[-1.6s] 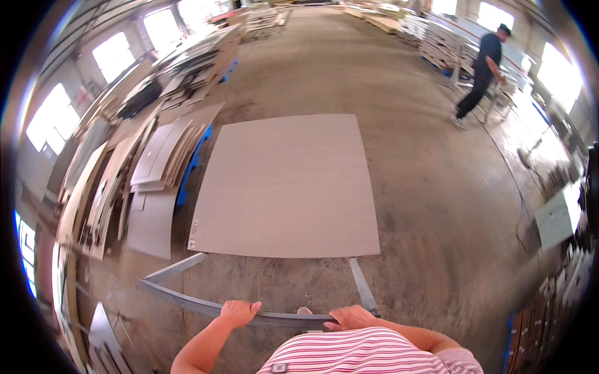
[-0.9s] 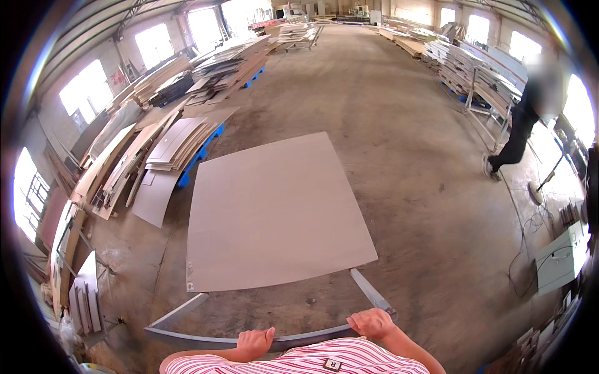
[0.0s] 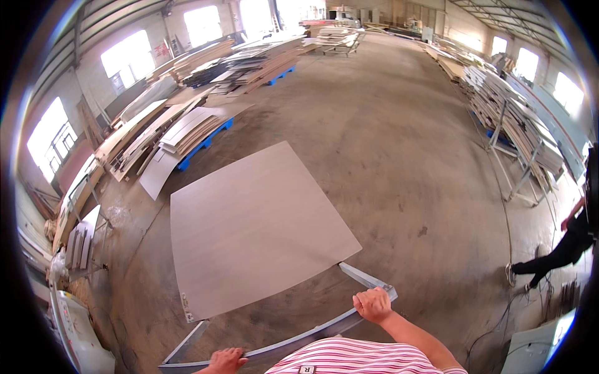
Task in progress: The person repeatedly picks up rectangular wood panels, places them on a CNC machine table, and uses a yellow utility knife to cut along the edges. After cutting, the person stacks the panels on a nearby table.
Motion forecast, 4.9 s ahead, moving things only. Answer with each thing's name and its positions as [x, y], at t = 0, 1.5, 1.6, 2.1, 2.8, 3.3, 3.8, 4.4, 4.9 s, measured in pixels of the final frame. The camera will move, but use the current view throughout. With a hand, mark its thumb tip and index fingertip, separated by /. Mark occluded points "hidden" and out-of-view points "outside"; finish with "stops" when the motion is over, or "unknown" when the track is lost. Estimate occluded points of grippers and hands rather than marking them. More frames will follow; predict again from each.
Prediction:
flat cart with metal handle: [255, 229] [301, 149] [294, 152] [265, 152] [243, 176] [243, 184] [237, 203] [216, 219] [123, 237]
left hand: [253, 359]/[248, 353] [367, 256]/[365, 258] [361, 249]/[360, 251] [322, 230]/[323, 235] [369, 268]/[368, 273] [398, 232]/[406, 231] [432, 243]/[432, 245] [386, 218]/[385, 221] [230, 241]/[227, 255]
right hand: [356, 297]/[362, 301] [376, 149]/[381, 142] [377, 152]/[381, 148] [362, 128]/[368, 124] [342, 110]/[345, 104] [334, 110]/[331, 103] [315, 108]/[314, 101] [290, 127]/[292, 126] [255, 209]/[264, 217]

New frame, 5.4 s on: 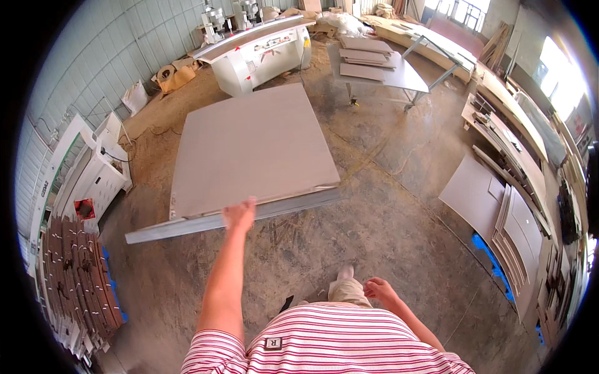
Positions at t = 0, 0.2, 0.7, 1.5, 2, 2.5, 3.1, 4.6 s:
flat cart with metal handle: [251, 148] [250, 129] [234, 146] stops
yellow air blow gun: [307, 43] [307, 43] [307, 43] [307, 43] [307, 43] [307, 43] [304, 47] [318, 38]
left hand: [248, 201]/[243, 207] [206, 200]/[205, 203] [194, 207]/[180, 199] [300, 11]/[304, 13] outside [295, 32]/[293, 34] [289, 44]/[288, 47] [317, 37]/[314, 39]
right hand: [367, 280]/[364, 283] [391, 258]/[388, 261] [370, 145]/[370, 149] [348, 82]/[349, 85] [332, 60]/[334, 63] [321, 50]/[322, 52] [305, 46]/[307, 47] [348, 50]/[351, 53]

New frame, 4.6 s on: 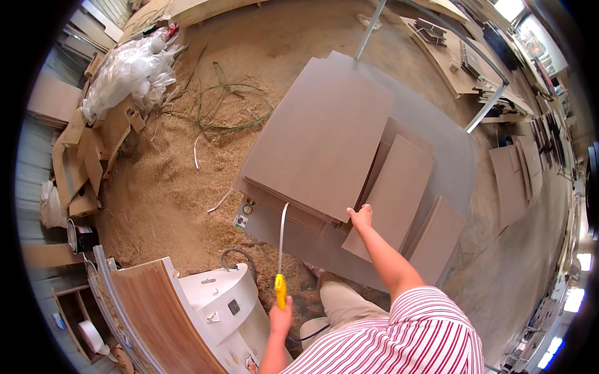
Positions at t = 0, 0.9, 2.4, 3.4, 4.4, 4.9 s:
yellow air blow gun: [281, 288] [303, 320] outside outside outside outside
taupe rectangular wood panel: [323, 136] [366, 201] [237, 351] [218, 368] stops
left hand: [289, 299]/[285, 303] [322, 320]/[307, 306] outside outside outside outside
right hand: [348, 210]/[359, 207] [377, 285]/[382, 279] [299, 275]/[290, 285] [243, 368]/[243, 357] outside/[238, 366] [237, 373]/[241, 365]

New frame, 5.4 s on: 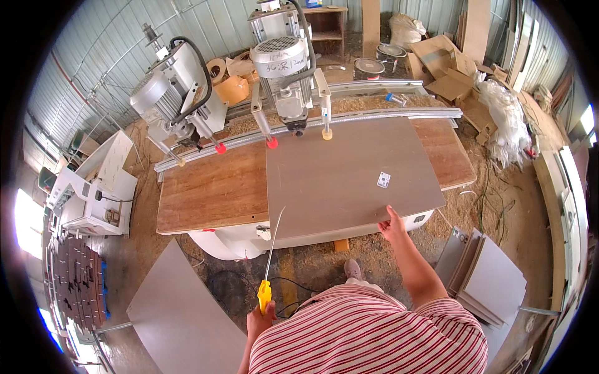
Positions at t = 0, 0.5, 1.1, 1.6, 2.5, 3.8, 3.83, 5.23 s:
yellow air blow gun: [264, 294] [256, 288] [273, 283] [239, 299] [232, 296] [208, 314] [209, 313] [258, 326]
taupe rectangular wood panel: [353, 177] [352, 179] [333, 183] [271, 188] [266, 188] [263, 194] [263, 192] [268, 248]
left hand: [267, 300]/[270, 311] [265, 295]/[273, 304] [281, 290]/[281, 295] [245, 304]/[248, 309] [234, 301]/[238, 306] [220, 318]/[231, 331] [221, 318]/[232, 331] [264, 311]/[267, 311]
right hand: [388, 205]/[387, 211] [413, 203]/[409, 208] [391, 210]/[387, 216] [311, 221]/[309, 226] [301, 221]/[299, 226] [349, 229]/[343, 235] [349, 226]/[343, 233] [322, 203]/[327, 191]

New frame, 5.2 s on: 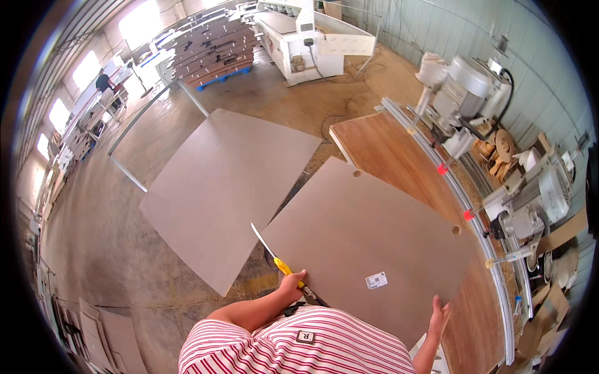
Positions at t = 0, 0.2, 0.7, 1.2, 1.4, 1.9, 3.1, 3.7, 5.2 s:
yellow air blow gun: [283, 266] [261, 262] [245, 222] [240, 192] [237, 212] [249, 232] outside outside outside
taupe rectangular wood panel: [365, 251] [339, 236] [285, 193] [254, 155] [247, 151] [247, 151] hidden hidden hidden
left hand: [304, 270]/[302, 271] [279, 262]/[281, 263] [258, 222]/[260, 224] [248, 192]/[248, 198] [243, 214]/[243, 222] [257, 240]/[252, 247] outside outside outside
right hand: [437, 296]/[444, 293] [401, 253]/[409, 252] [304, 194]/[310, 198] [279, 165]/[283, 164] [299, 212]/[301, 213] [345, 298]/[344, 299] outside outside outside/[253, 373]

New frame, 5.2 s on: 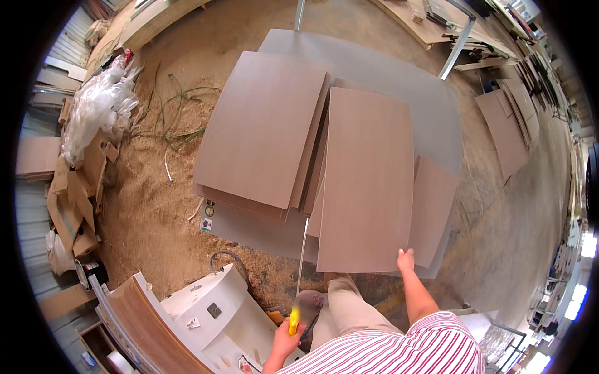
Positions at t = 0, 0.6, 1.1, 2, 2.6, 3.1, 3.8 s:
yellow air blow gun: [294, 320] [278, 329] [275, 323] [228, 261] [269, 320] [269, 311] [241, 294]
narrow taupe wood panel: [368, 178] [369, 107] stops
narrow taupe wood panel: [262, 126] [261, 126] [294, 123] [372, 193] stops
wide taupe wood panel: hidden hidden [216, 134] [216, 134] [258, 127] [263, 121] [246, 144]
left hand: [304, 325]/[298, 323] [291, 329]/[290, 331] [288, 324]/[286, 326] [244, 267]/[246, 278] [284, 321]/[283, 327] [282, 310]/[278, 314] [271, 273]/[252, 273]
right hand: [401, 248]/[408, 249] [279, 198]/[282, 202] [359, 178]/[359, 180] [396, 236]/[399, 232] [289, 190]/[299, 184] [305, 180]/[313, 173] [249, 263]/[266, 255]

